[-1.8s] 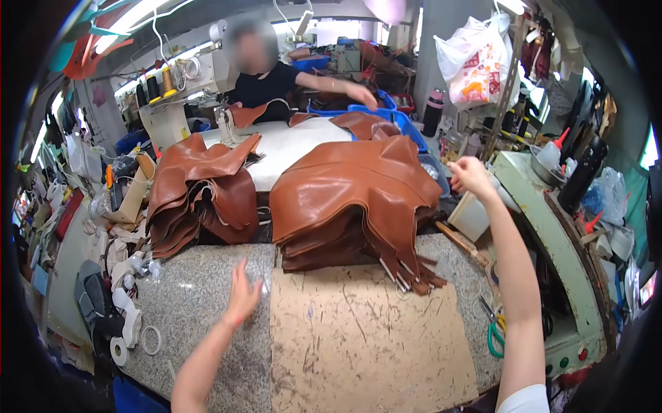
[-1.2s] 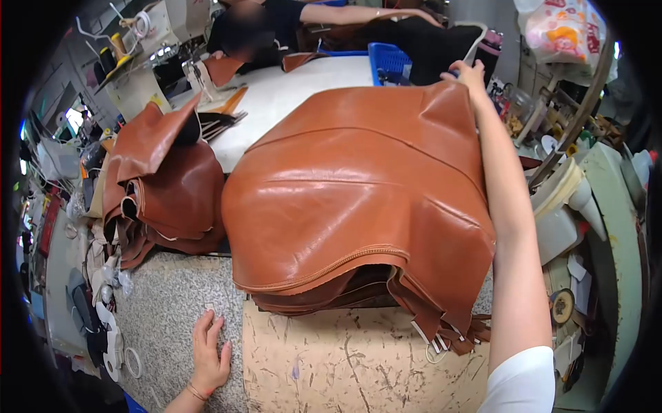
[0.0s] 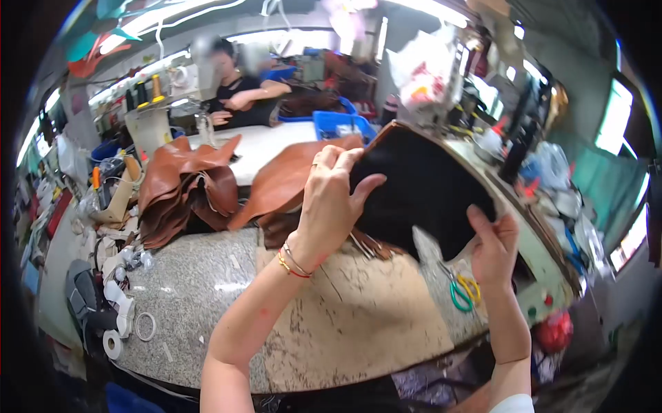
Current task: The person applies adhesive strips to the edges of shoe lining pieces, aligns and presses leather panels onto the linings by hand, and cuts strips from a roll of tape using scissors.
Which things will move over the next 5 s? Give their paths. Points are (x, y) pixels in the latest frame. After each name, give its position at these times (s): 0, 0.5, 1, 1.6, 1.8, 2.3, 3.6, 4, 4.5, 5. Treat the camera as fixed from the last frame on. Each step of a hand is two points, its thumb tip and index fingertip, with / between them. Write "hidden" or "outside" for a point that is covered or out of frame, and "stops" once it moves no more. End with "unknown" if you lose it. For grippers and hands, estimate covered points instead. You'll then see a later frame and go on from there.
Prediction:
brown leather panel with black lining: (419, 191) (474, 316) (536, 303) (548, 324) (547, 327) (541, 328) (536, 343) (393, 361) (365, 328) (375, 324)
left hand: (372, 174)/(359, 155) (425, 271)/(439, 264) (450, 258)/(443, 204) (507, 268)/(485, 240) (508, 263)/(495, 249) (542, 274)/(523, 255) (382, 244)/(382, 236) (215, 258)/(222, 262) (212, 229)/(218, 233) (216, 234)/(224, 238)
right hand: (474, 206)/(478, 191) (491, 276)/(519, 226) (593, 162)/(594, 160) (602, 212)/(601, 207) (594, 209)/(591, 205) (576, 218)/(575, 212) (609, 243)/(613, 238) (461, 285)/(461, 292) (417, 281)/(411, 264) (413, 281)/(417, 268)

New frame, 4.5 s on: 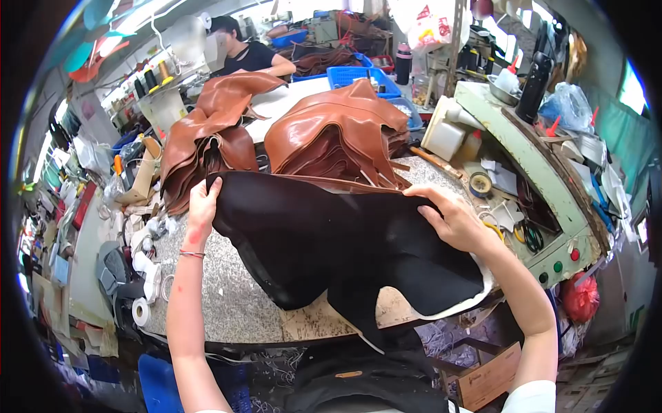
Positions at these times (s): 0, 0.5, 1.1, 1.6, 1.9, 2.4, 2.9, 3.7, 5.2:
brown leather panel with black lining: (341, 246) (349, 246) (347, 255) (342, 242) (329, 241) (341, 248) (380, 202) (380, 239) (382, 297)
left hand: (220, 178)/(227, 181) (224, 182)/(232, 186) (220, 187)/(230, 190) (229, 164)/(231, 161) (264, 104)/(260, 101) (316, 115)/(305, 115) (308, 182)/(297, 177) (297, 218)/(292, 218) (433, 263)/(437, 249)
right hand: (422, 212)/(413, 192) (417, 212)/(421, 197) (422, 225)/(438, 213) (447, 215)/(455, 222) (447, 254)/(447, 268) (447, 290)/(448, 307) (510, 200)/(507, 183) (414, 327)/(405, 316) (458, 262)/(466, 253)

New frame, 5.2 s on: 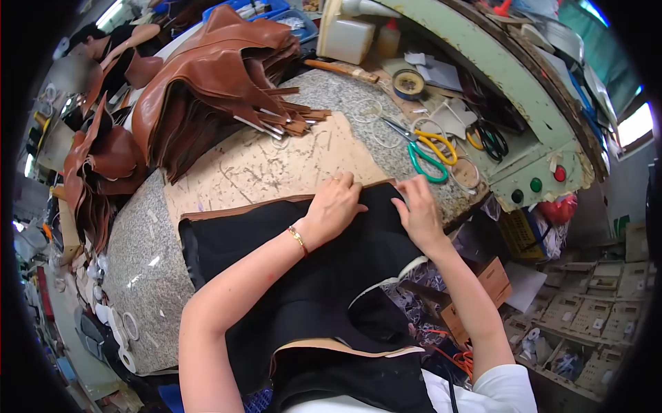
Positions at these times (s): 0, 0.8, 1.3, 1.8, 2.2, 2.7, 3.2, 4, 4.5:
brown leather panel with black lining: (305, 274) (310, 277) (309, 285) (313, 278) (313, 274) (313, 266) (307, 269) (288, 274) (262, 284)
left hand: (361, 208)/(361, 189) (363, 212)/(369, 204) (374, 236)/(367, 209) (383, 235)/(388, 209) (367, 209)/(355, 203) (367, 193)/(352, 194) (370, 190)/(355, 194) (195, 235)/(191, 235) (184, 236)/(187, 232)
right hand: (395, 199)/(403, 187) (385, 201)/(376, 187) (389, 227)/(390, 217) (415, 207)/(405, 199) (399, 193)/(406, 193) (399, 196)/(406, 195) (368, 244)/(364, 218) (420, 190)/(428, 202) (407, 193)/(415, 187)

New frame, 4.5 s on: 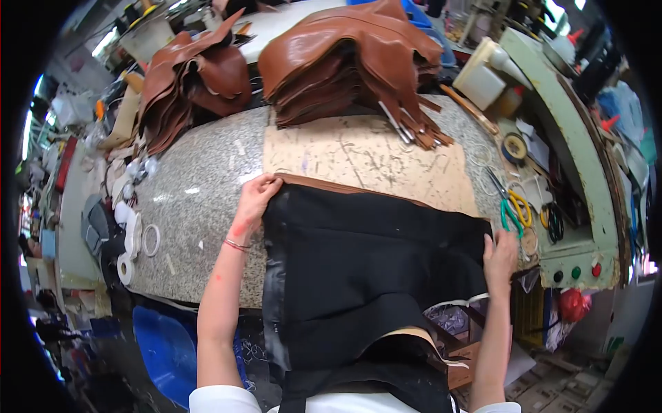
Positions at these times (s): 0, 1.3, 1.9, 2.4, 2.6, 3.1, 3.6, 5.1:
brown leather panel with black lining: (357, 263) (343, 265) (360, 227) outside outside outside hidden hidden
large white tape roll: (125, 269) (125, 269) (125, 269) (125, 269) (125, 269) (125, 269) (125, 269) (103, 390)
left hand: (280, 182)/(283, 180) (274, 173)/(275, 174) (209, 140)/(209, 148) outside outside (204, 243)/(190, 230) (205, 257)/(185, 244) (90, 380)/(79, 372)
right hand: (490, 237)/(497, 235) (372, 185)/(375, 186) (522, 211)/(530, 203) unknown

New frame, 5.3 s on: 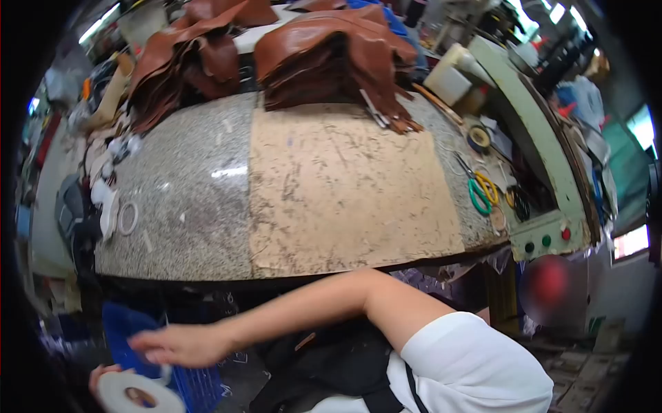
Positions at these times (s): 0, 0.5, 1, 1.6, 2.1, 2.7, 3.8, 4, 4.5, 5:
large white tape roll: (140, 396) (103, 314) (67, 270) hidden (267, 225) (332, 210) (298, 235) (284, 230) stops
scissors with green and yellow handles: (478, 188) (477, 180) (307, 208) (213, 272) (301, 173) stops
thin white tape ring: (499, 220) (499, 220) (499, 220) (499, 220) (499, 220) (499, 220) (521, 201) (444, 181) (396, 231) (385, 218)
left hand: (108, 367)/(81, 347) (84, 294)/(88, 262) (61, 257)/(83, 233) unknown
right hand: (151, 359)/(137, 348) (483, 188)/(482, 185) (301, 251)/(299, 186) (222, 284)/(224, 254) (282, 245)/(278, 214) (344, 223)/(335, 203) (509, 214)/(512, 209) (446, 200)/(447, 190) (360, 254)/(366, 246) (341, 245)/(352, 233)

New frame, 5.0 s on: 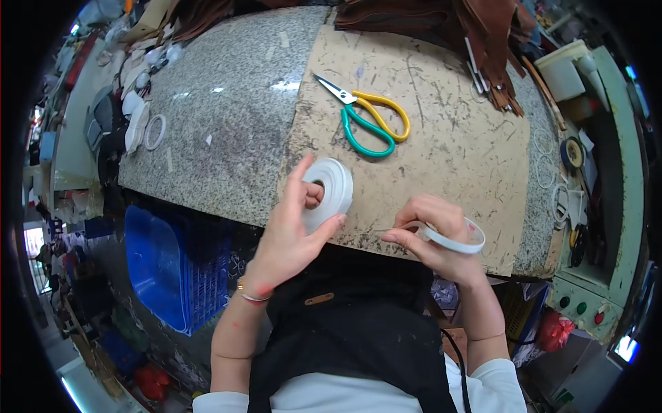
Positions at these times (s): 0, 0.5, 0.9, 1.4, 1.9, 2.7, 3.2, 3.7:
large white tape roll: (324, 195) (291, 219) (285, 196) (273, 177) (239, 160) (343, 269) (612, 186) (610, 175)
scissors with green and yellow handles: (365, 116) (365, 116) (365, 116) (365, 116) (365, 116) (365, 116) (365, 116) (380, 138)
thin white tape ring: (454, 234) (366, 211) (365, 242) (398, 311) (570, 278) (560, 252) stops
left hand: (339, 220)/(311, 161) (302, 243)/(301, 197) (304, 227)/(306, 192) (281, 201)/(275, 168) (260, 188)/(252, 159) (302, 253)/(320, 216) (278, 206)/(281, 188) (264, 235)/(266, 222)
right hand: (386, 240)/(405, 230) (314, 228)/(326, 215) (320, 231)/(322, 223) (350, 314)/(350, 305) (553, 258)/(555, 245) (360, 271)/(355, 229) (598, 192)/(594, 185) (396, 164)/(404, 135)

